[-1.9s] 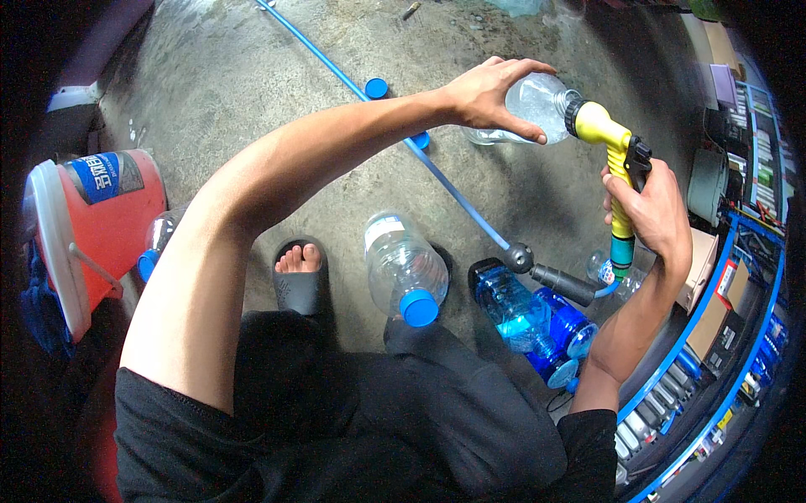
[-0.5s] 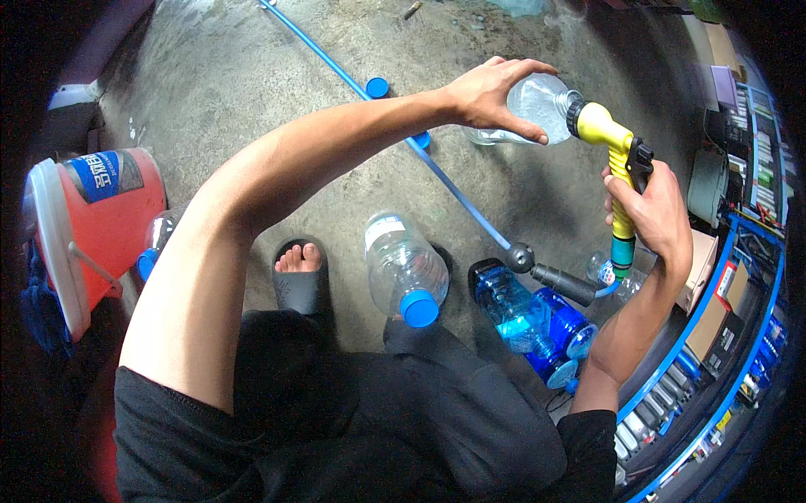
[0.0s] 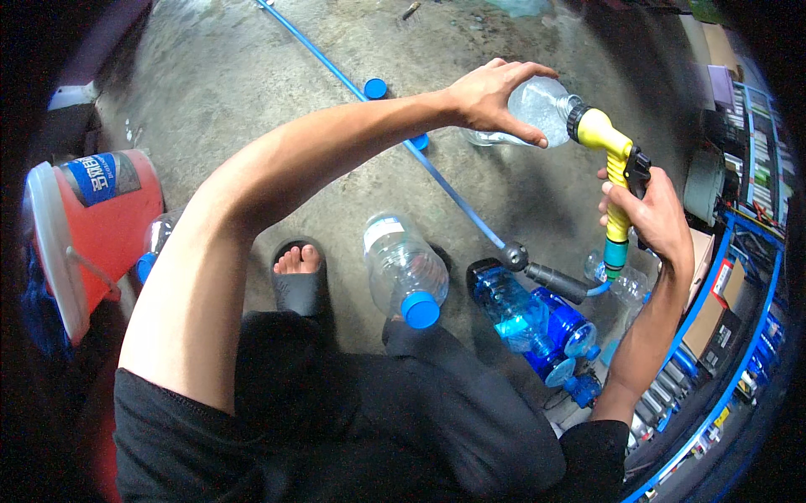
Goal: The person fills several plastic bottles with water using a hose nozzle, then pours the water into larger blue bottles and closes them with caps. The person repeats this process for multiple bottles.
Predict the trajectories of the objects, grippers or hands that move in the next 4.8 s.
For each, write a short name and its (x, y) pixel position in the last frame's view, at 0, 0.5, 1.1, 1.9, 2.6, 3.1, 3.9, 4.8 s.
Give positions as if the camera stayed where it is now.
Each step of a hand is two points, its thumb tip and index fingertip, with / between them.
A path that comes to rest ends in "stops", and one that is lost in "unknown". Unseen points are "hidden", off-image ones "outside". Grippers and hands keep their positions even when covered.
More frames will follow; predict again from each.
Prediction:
yellow spray nozzle on a blue hose: (618, 163) (618, 172) (625, 179) (592, 207) stops
large teal-blue square bottle: (510, 308) (510, 308) (510, 308) (510, 308) (544, 273) (570, 215) (589, 223) (597, 225)
right hand: (605, 189)/(600, 178) (601, 199)/(601, 185) (616, 185)/(608, 175) (547, 376)/(590, 356) (526, 295)/(569, 266) (570, 225)/(589, 176) (594, 226)/(599, 185) (604, 226)/(607, 185)

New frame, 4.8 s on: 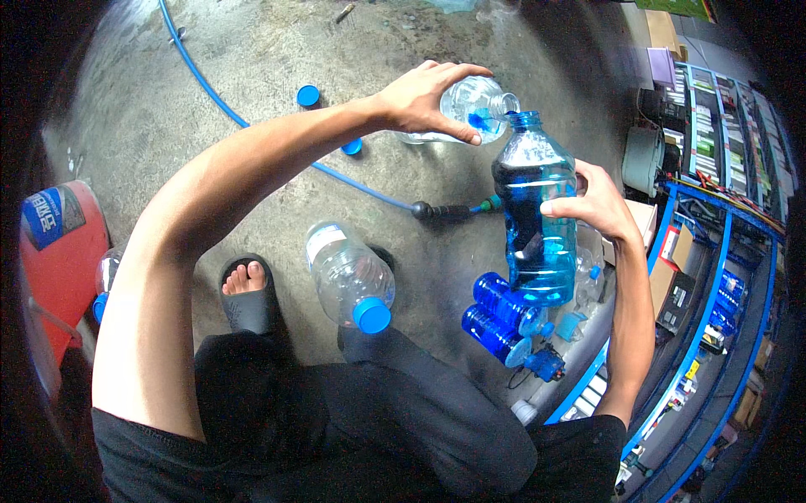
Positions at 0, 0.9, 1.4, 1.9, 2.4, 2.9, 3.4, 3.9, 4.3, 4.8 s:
large teal-blue square bottle: (536, 211) (538, 212) (531, 198) (501, 226) (459, 249) (469, 251) (473, 251) (472, 269) (468, 301) (456, 328)
blue bottle cap: (353, 146) (353, 146) (353, 146) (351, 144) (422, 165) (477, 213) (481, 213) (377, 150) (529, 109) (517, 109)
right hand: (543, 212)/(543, 172) (545, 212)/(544, 172) (535, 205)/(543, 156) (494, 250)/(525, 211) (427, 272)/(473, 222) (428, 267)/(473, 216) (427, 269)/(472, 215) (431, 289)/(482, 254) (433, 315)/(480, 304) (424, 339)/(453, 335)

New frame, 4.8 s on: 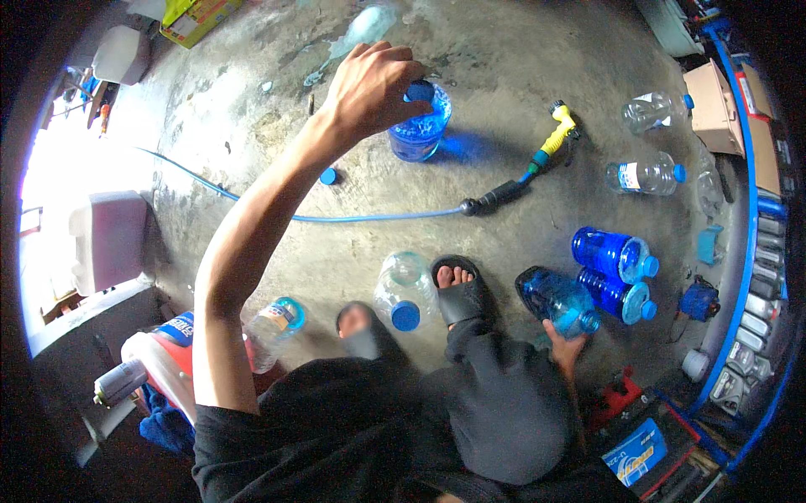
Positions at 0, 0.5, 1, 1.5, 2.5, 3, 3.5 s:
clear ribbed plastic bottle: (419, 126) (419, 126) (411, 117) (391, 112) (685, 239) (658, 282) (675, 294)
blue bottle cap: (419, 93) (429, 92) (423, 95) (406, 89) (720, 241) (681, 294) hidden
left hand: (421, 104)/(418, 81) (412, 104)/(447, 83) (408, 110)/(417, 90) (401, 85)/(414, 51) (354, 156)/(378, 101) (218, 223)/(235, 170) (222, 336)/(223, 289)
right hand: (543, 322)/(574, 307) (513, 336)/(514, 337) (391, 146)/(439, 78) (381, 142)/(414, 68) (695, 232)/(721, 237) (659, 281)/(678, 282) (708, 326)/(719, 320)

